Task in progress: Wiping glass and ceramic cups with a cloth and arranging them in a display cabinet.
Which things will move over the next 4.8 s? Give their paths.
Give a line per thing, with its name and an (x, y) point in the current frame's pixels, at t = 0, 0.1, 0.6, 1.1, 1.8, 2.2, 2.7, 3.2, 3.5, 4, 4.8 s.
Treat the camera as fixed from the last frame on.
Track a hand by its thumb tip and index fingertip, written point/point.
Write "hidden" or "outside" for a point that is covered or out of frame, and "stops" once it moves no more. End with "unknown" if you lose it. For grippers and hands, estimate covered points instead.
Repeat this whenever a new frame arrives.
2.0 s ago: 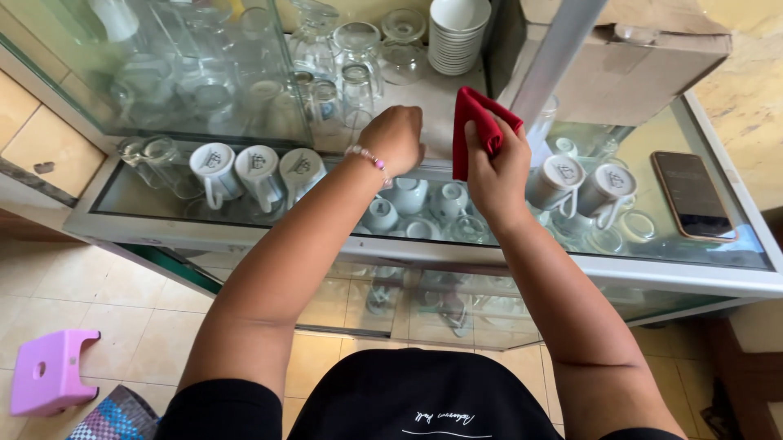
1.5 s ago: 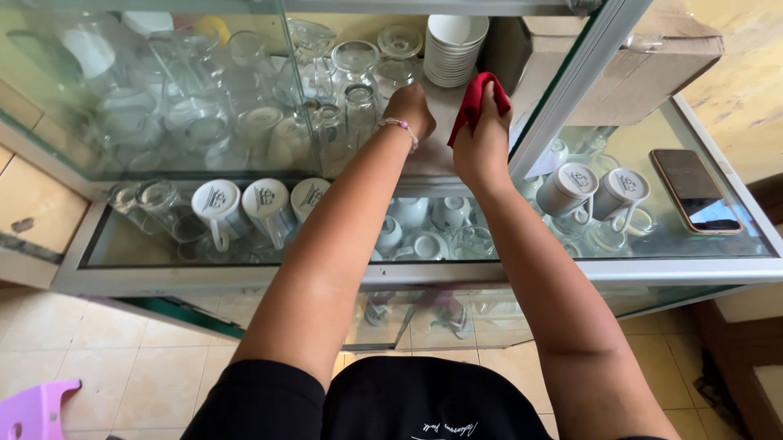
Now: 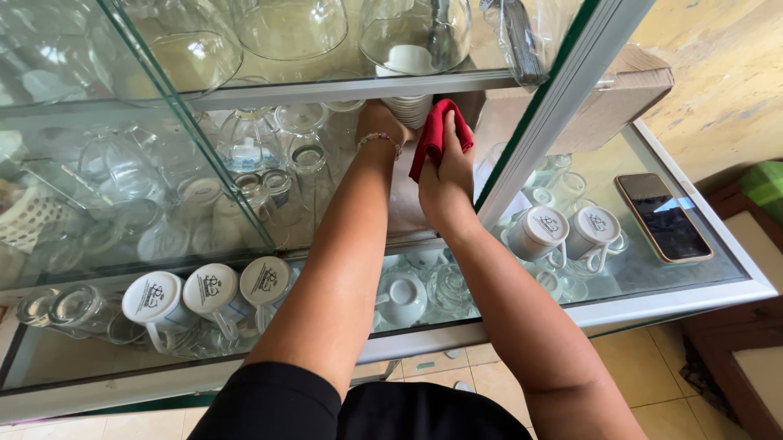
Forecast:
short stack of white saucers: (407, 100) (410, 101) (408, 99) (410, 99) (409, 92) (406, 96) (405, 100) (405, 95) (401, 92) (400, 91) (417, 78)
left hand: (425, 126)/(391, 84) (426, 127)/(391, 86) (429, 132)/(395, 100) (421, 134)/(389, 109) (433, 117)/(377, 88) (444, 106)/(388, 73) (443, 106)/(393, 73) (430, 115)/(391, 86) (427, 106)/(386, 81) (422, 111)/(370, 102) (429, 86)/(410, 38)
right hand: (435, 160)/(450, 109) (435, 159)/(450, 108) (435, 161)/(451, 107) (432, 159)/(446, 109) (441, 158)/(454, 106) (439, 162)/(450, 111) (440, 162)/(455, 110) (444, 167)/(459, 112) (436, 162)/(447, 108) (420, 148)/(440, 106) (433, 119)/(444, 98)

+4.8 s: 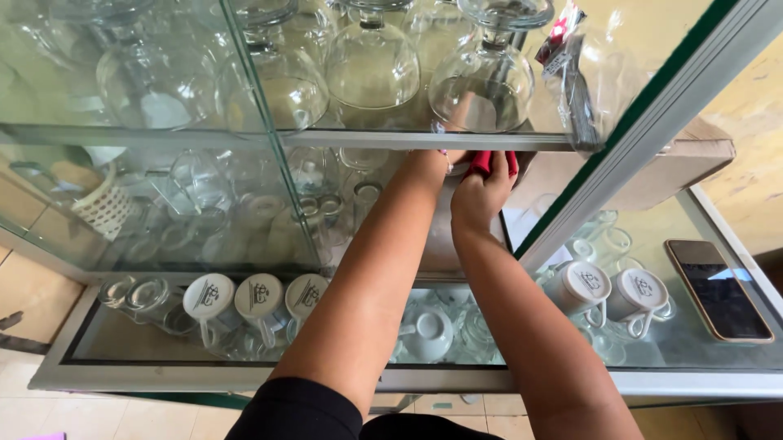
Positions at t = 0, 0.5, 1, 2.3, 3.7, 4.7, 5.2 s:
red cloth: (492, 163) (483, 165) (464, 167) (494, 173) (506, 212) (480, 183) (412, 191)
small white saucer: hidden hidden hidden hidden (428, 185) (441, 185) (413, 150)
short stack of white saucers: (471, 120) (475, 116) (467, 127) (448, 165) (363, 278) stops
left hand: (482, 127)/(470, 82) (487, 130)/(466, 76) (477, 150)/(460, 78) (469, 177)/(445, 113) (411, 164)/(440, 173) (432, 168)/(476, 162) (383, 167)/(409, 129)
right hand: (483, 159)/(496, 141) (481, 171)/(501, 144) (466, 168)/(474, 147) (494, 180)/(515, 157) (502, 231)/(513, 190) (462, 199)/(472, 168) (403, 202)/(394, 175)

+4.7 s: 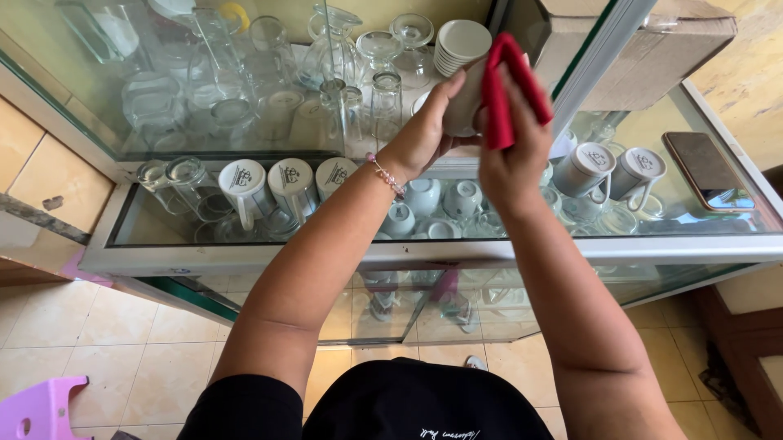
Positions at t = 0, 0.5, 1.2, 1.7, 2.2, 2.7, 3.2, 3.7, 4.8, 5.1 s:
red cloth: (508, 88) (441, 99) (496, 79) (484, 80) (454, 101) (436, 116) (447, 107) (424, 116) (502, 90) (444, 115)
small white saucer: (465, 100) (440, 63) (452, 105) (449, 100) (431, 118) (431, 86) (429, 64) (422, 74) (464, 113) (414, 92)
left hand: (459, 78)/(498, 80) (413, 75)/(434, 46) (481, 142)/(418, 56) (467, 121)/(451, 65) (422, 96)/(448, 64) (412, 91)/(449, 70) (413, 73)/(432, 48) (415, 87)/(443, 63) (450, 112)/(459, 78) (380, 85)/(402, 57)
right hand: (488, 108)/(501, 71) (430, 113)/(425, 79) (475, 98)/(474, 72) (475, 94)/(477, 67) (446, 120)/(437, 86) (434, 136)/(420, 96) (438, 121)/(435, 89) (416, 132)/(407, 108) (484, 96)/(490, 66) (438, 121)/(438, 92)

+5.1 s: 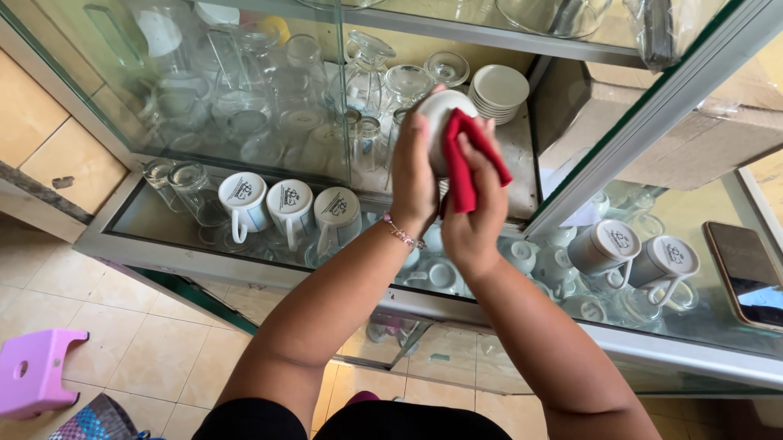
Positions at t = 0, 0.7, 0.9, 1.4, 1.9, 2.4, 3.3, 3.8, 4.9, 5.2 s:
red cloth: (469, 156) (534, 132) (514, 134) (456, 149) (471, 148) (498, 136) (528, 132) (458, 168) (472, 157) (463, 170)
small white saucer: (443, 126) (477, 146) (465, 146) (424, 139) (444, 143) (464, 147) (449, 136) (457, 132) (469, 134) (458, 137)
left hand: (408, 116)/(436, 88) (433, 118)/(469, 102) (426, 114)/(450, 81) (387, 119)/(426, 97) (468, 156)/(472, 118) (452, 119)/(447, 102) (407, 109)/(445, 96) (416, 113)/(453, 104) (438, 130)/(464, 120) (424, 128)/(452, 116)
right hand: (461, 162)/(465, 133) (520, 139)/(531, 100) (513, 135)/(518, 99) (439, 173)/(448, 124) (441, 176)/(463, 123) (477, 151)/(492, 110) (512, 139)/(530, 114) (449, 185)/(436, 147) (464, 174)/(459, 142) (448, 178)/(446, 157)

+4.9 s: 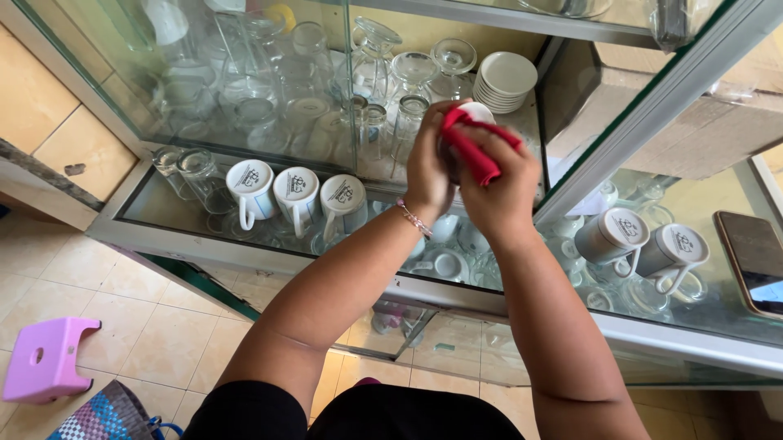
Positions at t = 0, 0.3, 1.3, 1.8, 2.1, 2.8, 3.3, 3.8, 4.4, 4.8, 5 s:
red cloth: (475, 143) (465, 156) (491, 148) (482, 162) (478, 181) (492, 134) (495, 129) (465, 175) (473, 176) (480, 173) (496, 158)
small white saucer: (472, 120) (460, 123) (472, 123) (477, 123) (467, 130) (460, 137) (460, 135) (463, 129) (473, 127) stops
left hand: (440, 116)/(466, 105) (425, 114)/(454, 101) (443, 119)/(472, 102) (445, 120)/(475, 104) (443, 115)/(471, 97) (443, 113)/(471, 101) (442, 112)/(468, 95) (436, 115)/(468, 99) (439, 121)/(471, 103) (447, 124)/(477, 105) (456, 130)/(484, 107)
right hand: (467, 161)/(461, 128) (450, 165)/(448, 143) (466, 146)/(468, 134) (462, 160)/(464, 145) (459, 176)/(459, 166) (485, 155)/(480, 116) (488, 148)/(490, 116) (447, 181)/(451, 165) (457, 166)/(461, 159) (475, 154)/(481, 147) (488, 143)/(492, 135)

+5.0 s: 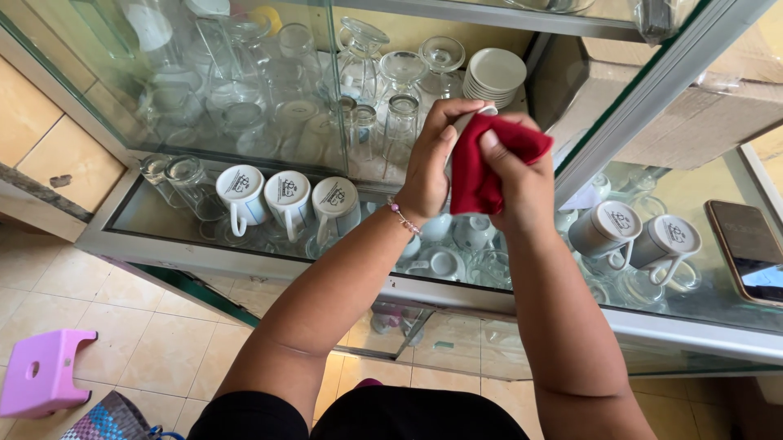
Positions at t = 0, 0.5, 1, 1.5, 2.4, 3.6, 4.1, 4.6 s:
red cloth: (489, 156) (486, 163) (479, 175) (473, 182) (477, 144) (479, 160) (500, 147) (486, 156)
small white saucer: (471, 122) (475, 119) (475, 125) (465, 127) (458, 133) (476, 118) (468, 137) (469, 121)
right hand: (481, 141)/(484, 133) (489, 137)/(488, 133) (468, 151)/(470, 149) (453, 170)/(452, 165) (467, 139)/(473, 124) (472, 136)/(470, 129) (505, 121)/(498, 112) (482, 130)/(476, 124)

